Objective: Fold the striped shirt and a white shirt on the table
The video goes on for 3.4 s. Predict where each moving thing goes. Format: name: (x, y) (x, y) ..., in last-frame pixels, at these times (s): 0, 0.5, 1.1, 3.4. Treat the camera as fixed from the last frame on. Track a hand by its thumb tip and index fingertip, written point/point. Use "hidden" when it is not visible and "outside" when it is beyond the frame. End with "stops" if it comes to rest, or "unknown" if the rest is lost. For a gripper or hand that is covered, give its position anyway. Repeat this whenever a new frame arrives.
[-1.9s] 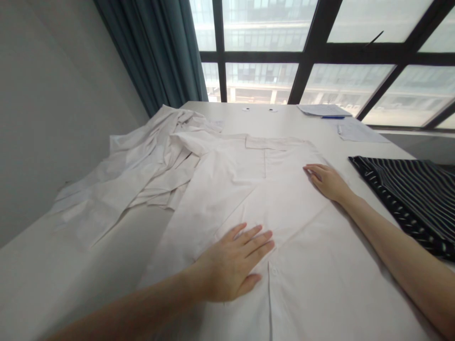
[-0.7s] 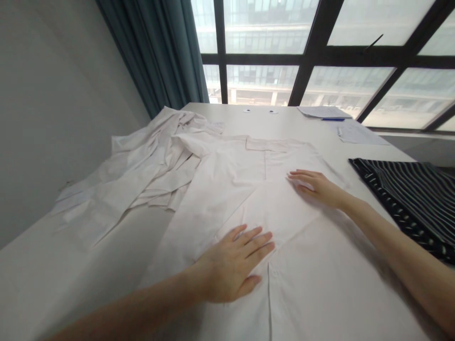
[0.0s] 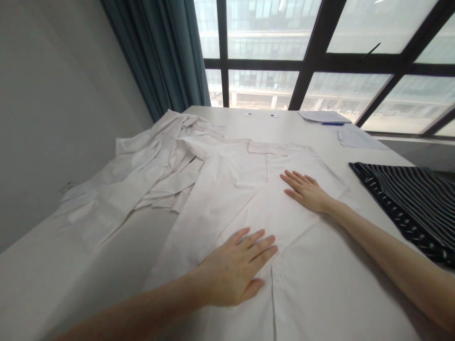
right hand: (285, 190)/(280, 176) (294, 164)/(295, 157) (303, 156)/(302, 154) (311, 189)/(306, 182)

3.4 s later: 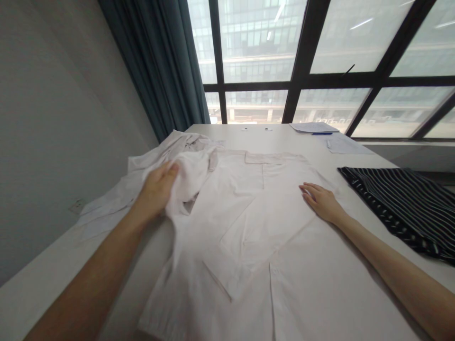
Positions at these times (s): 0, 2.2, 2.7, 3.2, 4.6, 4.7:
left hand: (179, 163)/(184, 164) (206, 173)/(210, 170) (206, 176)/(215, 171) (214, 179)/(219, 171) (219, 183)/(229, 179) (232, 188)/(240, 183)
right hand: (304, 193)/(299, 187) (351, 214)/(333, 194) (338, 224)/(322, 212) (338, 242)/(321, 223) (297, 253)/(279, 233) (297, 253)/(279, 233)

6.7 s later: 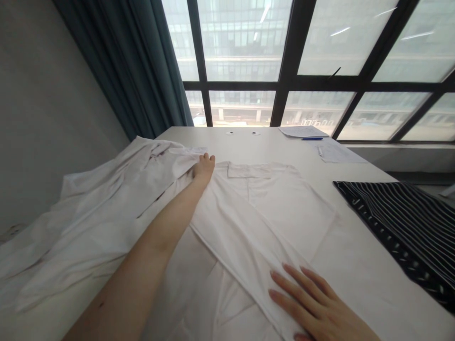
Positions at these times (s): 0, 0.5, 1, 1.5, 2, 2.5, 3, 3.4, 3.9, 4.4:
white shirt: (246, 267) (247, 267) (251, 279) (252, 282) (251, 291) stops
left hand: (213, 163)/(213, 159) (226, 174)/(214, 166) (239, 210)/(233, 192) (218, 211)/(212, 196) (251, 292)/(264, 267) (244, 272)/(254, 254) (246, 281)/(258, 272) (243, 276)/(254, 265) (232, 268)/(250, 258) (248, 298)/(266, 287)
right hand: (292, 338)/(268, 296) (295, 333)/(270, 296) (296, 330)/(270, 295) (304, 323)/(281, 287) outside (308, 307)/(308, 310) (307, 309)/(311, 316) stops

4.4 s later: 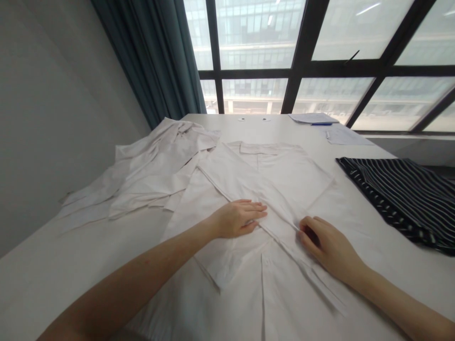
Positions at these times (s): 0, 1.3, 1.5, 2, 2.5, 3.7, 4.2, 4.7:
left hand: (257, 223)/(269, 219) (259, 225)/(270, 213) (260, 225)/(270, 211) (260, 224)/(270, 210) (253, 223)/(265, 209) (265, 202)/(269, 203) (263, 199)/(263, 201) (250, 190)/(261, 193)
right hand: (300, 231)/(304, 238) (297, 240)/(282, 231) (297, 239)/(283, 225) (295, 241)/(278, 223) (294, 241)/(279, 224) (300, 235)/(286, 220) (300, 237)/(282, 221) (299, 239)/(281, 227)

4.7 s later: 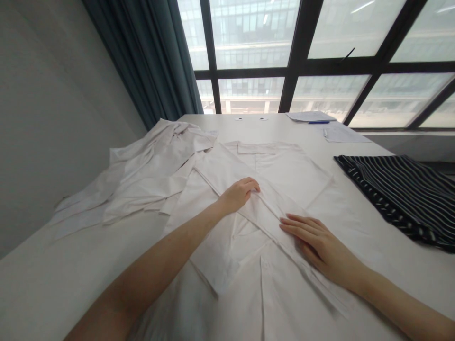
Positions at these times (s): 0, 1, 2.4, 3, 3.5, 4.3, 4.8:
left hand: (248, 191)/(259, 193) (258, 199)/(266, 189) (269, 208)/(273, 210) (261, 214)/(273, 215) (266, 208)/(270, 202) (275, 211)/(274, 207) (271, 205)/(270, 207)
right hand: (298, 240)/(280, 229) (298, 240)/(280, 220) (296, 238)/(279, 223) (297, 235)/(280, 224) (295, 234)/(291, 226) (296, 228)/(297, 231) (293, 234)/(289, 228)

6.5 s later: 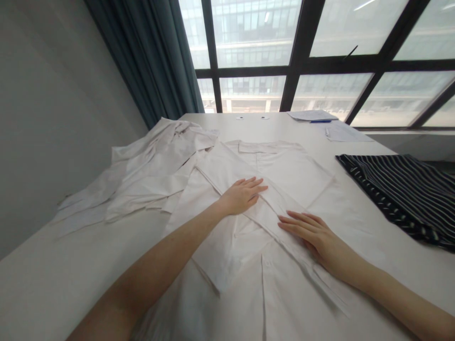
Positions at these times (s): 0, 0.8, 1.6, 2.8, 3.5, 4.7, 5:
left hand: (257, 196)/(267, 188) (243, 182)/(248, 176) (255, 205)/(273, 208) (262, 212)/(277, 215) (266, 213)/(279, 210) (268, 217)/(281, 202) (264, 218)/(275, 202)
right hand: (301, 236)/(278, 226) (300, 237)/(278, 227) (300, 235)/(280, 222) (302, 234)/(279, 222) (300, 234)/(281, 220) (292, 243)/(280, 217) (298, 251)/(285, 222)

